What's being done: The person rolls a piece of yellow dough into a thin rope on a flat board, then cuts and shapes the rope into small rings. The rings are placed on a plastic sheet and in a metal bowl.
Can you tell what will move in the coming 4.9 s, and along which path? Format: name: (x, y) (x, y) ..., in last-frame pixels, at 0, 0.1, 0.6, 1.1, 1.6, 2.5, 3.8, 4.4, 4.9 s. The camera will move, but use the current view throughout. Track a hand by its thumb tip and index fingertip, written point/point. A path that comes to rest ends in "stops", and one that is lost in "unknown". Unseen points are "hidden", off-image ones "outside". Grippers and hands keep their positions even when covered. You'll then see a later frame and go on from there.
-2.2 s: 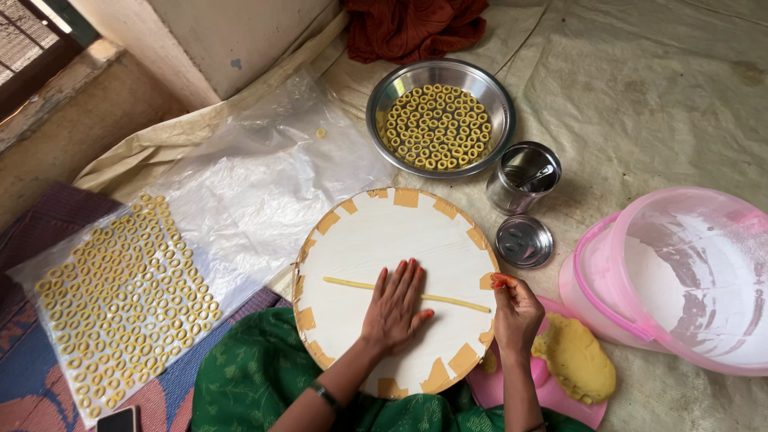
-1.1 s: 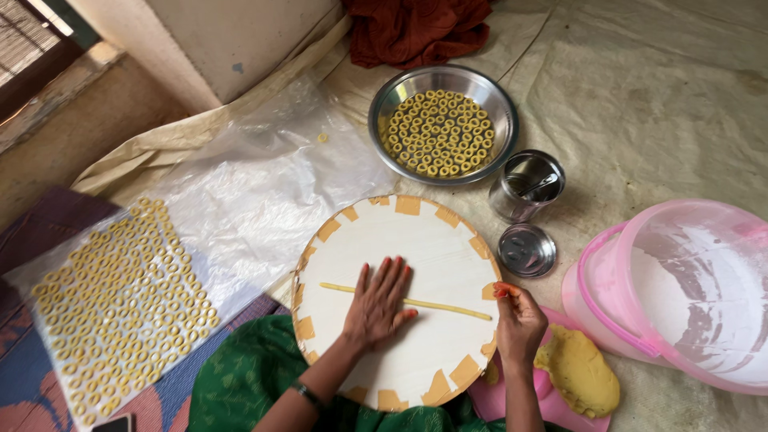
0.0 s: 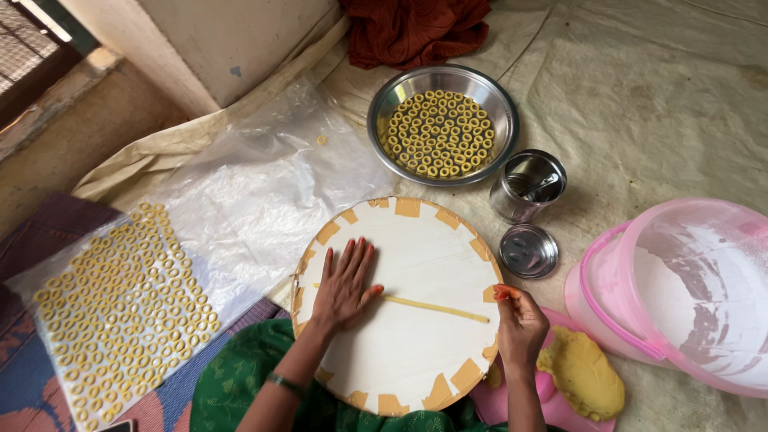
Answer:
yellow dough rope: (402, 301) (401, 310) (406, 287) (405, 302) (407, 294) (404, 322) (405, 285) stops
left hand: (383, 286)/(369, 246) (381, 301)/(364, 259) (473, 269)/(448, 228) (482, 325)/(478, 275) (487, 290)/(466, 245) (502, 356)/(498, 306) (511, 258)/(489, 219) (404, 307)/(386, 257) (403, 296)/(387, 258)
right hand: (501, 297)/(500, 287) (501, 297)/(499, 288) (507, 299)/(507, 286) (509, 297)/(508, 286) (516, 297)/(516, 287) (525, 296)/(526, 287) (527, 296)/(530, 285) (480, 299)/(478, 286) (425, 295)/(426, 283)

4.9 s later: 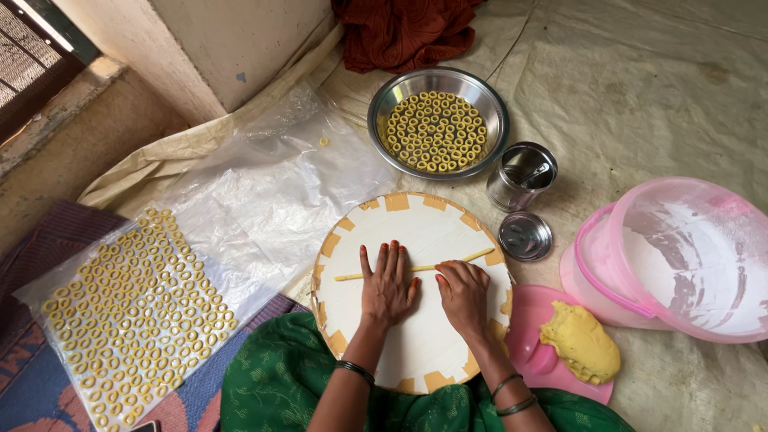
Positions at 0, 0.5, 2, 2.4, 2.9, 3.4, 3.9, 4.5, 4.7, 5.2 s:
yellow dough rope: (415, 269) (373, 277) (379, 272) (379, 270) (390, 274) (395, 272) (399, 262) (400, 278) (401, 254) (406, 295)
short yellow dough rope piece: hidden (457, 262) (410, 210) stops
left hand: (416, 280)/(399, 247) (409, 277)/(411, 249) (409, 273)/(403, 248) (407, 271)/(406, 253) (416, 276)/(414, 268) (447, 293)/(432, 252) (456, 266)/(436, 227) (461, 296)/(441, 252) (459, 238)/(438, 201) (471, 340)/(446, 287)
right hand: (438, 277)/(437, 267) (420, 274)/(418, 263) (474, 254)/(475, 245) (512, 281)/(511, 274) (519, 274)/(518, 267) (509, 271)/(506, 266) (498, 265)/(494, 259) stops

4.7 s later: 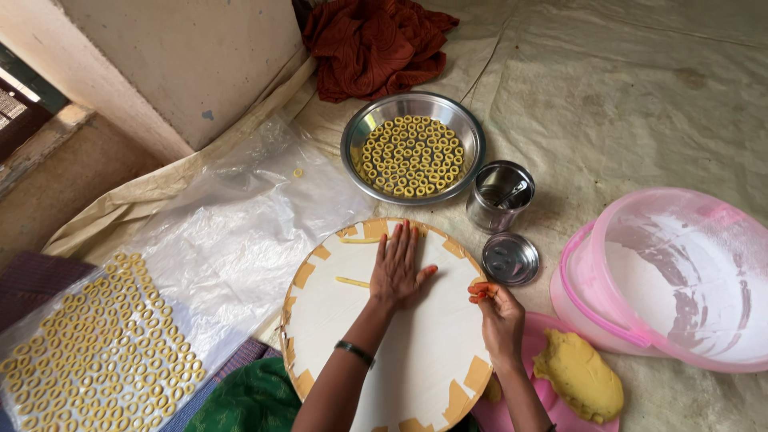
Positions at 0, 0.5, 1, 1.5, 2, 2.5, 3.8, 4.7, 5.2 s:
yellow dough rope: (376, 287) (379, 332) (385, 298) (384, 317) (386, 318) (386, 300) (379, 342) (376, 312) (376, 326)
left hand: (436, 265)/(411, 227) (451, 380)/(423, 321) (455, 294)/(429, 252) (411, 335)/(394, 289) (419, 331)/(392, 285) (422, 293)/(395, 252) (394, 366)/(375, 309) (383, 296)/(358, 254) (382, 330)/(361, 283)

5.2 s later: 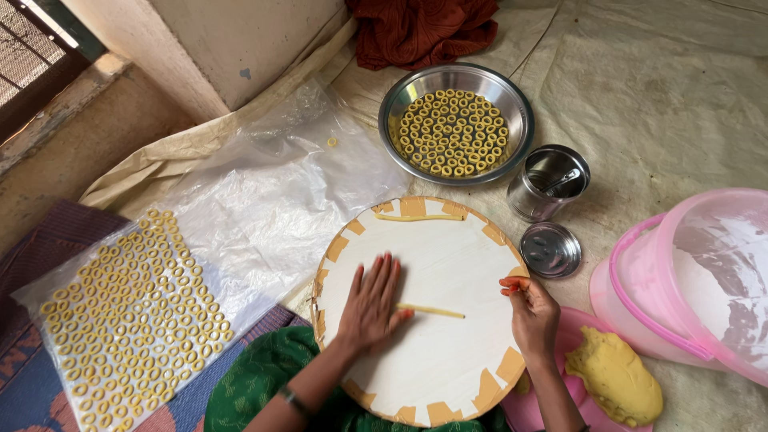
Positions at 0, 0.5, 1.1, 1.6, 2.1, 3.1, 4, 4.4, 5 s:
yellow dough rope: (408, 306) (405, 271) (407, 305) (409, 263) (409, 314) (411, 315) (417, 318) (419, 294) (424, 301)
left hand: (415, 311)/(395, 262) (412, 242)/(390, 201) (422, 312)/(397, 263) (425, 229)/(400, 190) (450, 340)/(428, 286) (476, 363)/(460, 302) (495, 372)/(474, 309) (502, 310)/(478, 259) (510, 336)/(490, 280)
right hand: (513, 288)/(506, 282) (515, 285)/(509, 279) (514, 287)/(507, 280) (515, 285)/(509, 278) (516, 288)/(510, 281) (519, 287)/(514, 280) (526, 285)/(521, 278) stops

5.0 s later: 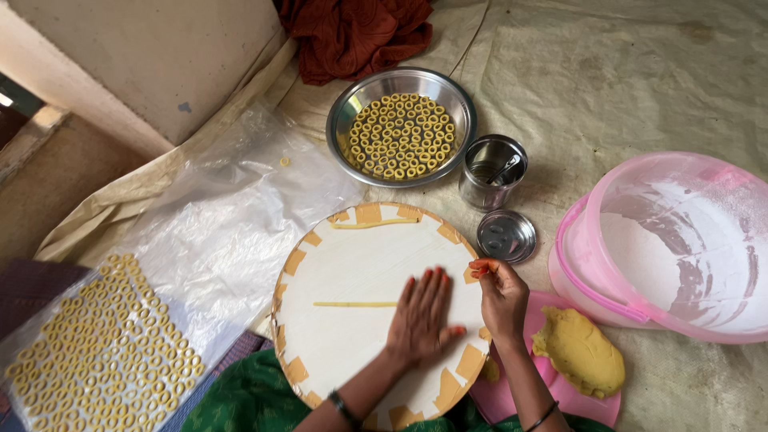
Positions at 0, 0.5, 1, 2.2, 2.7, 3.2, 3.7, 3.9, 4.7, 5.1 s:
yellow dough rope: (383, 305) (384, 299) (386, 290) (386, 302) (388, 286) (389, 291) (392, 301) (392, 286) (391, 333) (394, 277)
left hand: (467, 327)/(445, 274) (472, 304)/(447, 258) (476, 291)/(448, 246) (443, 321)/(421, 273) (447, 285)/(424, 240) (419, 292)/(398, 248) (424, 306)/(400, 261) (420, 267)/(384, 231) (403, 358)/(382, 305) (402, 240)/(372, 203)

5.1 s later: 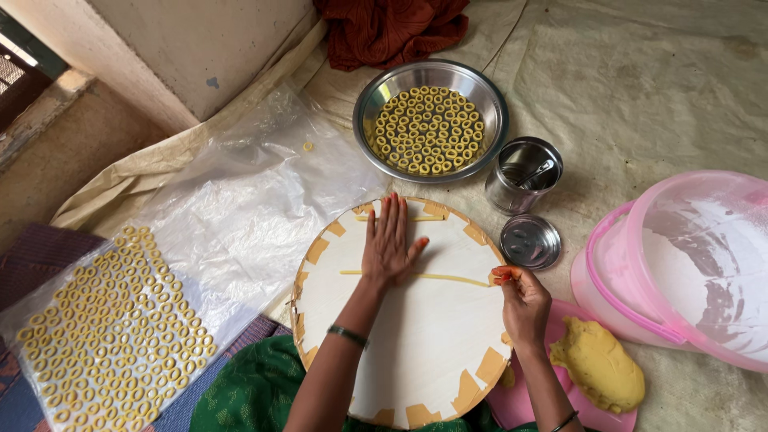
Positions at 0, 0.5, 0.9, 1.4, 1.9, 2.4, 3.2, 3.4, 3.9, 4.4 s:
yellow dough rope: (416, 275) (413, 321) (416, 289) (414, 306) (414, 291) (410, 306) (409, 272) (404, 296) (402, 302) (400, 285)
left hand: (428, 238)/(400, 198) (430, 340)/(410, 283) (435, 270)/(413, 226) (416, 304)/(396, 255) (415, 274)/(396, 228) (407, 303)/(391, 256) (394, 232)/(370, 193) (391, 279)/(370, 235) (386, 283)/(367, 239) (381, 264)/(361, 222)

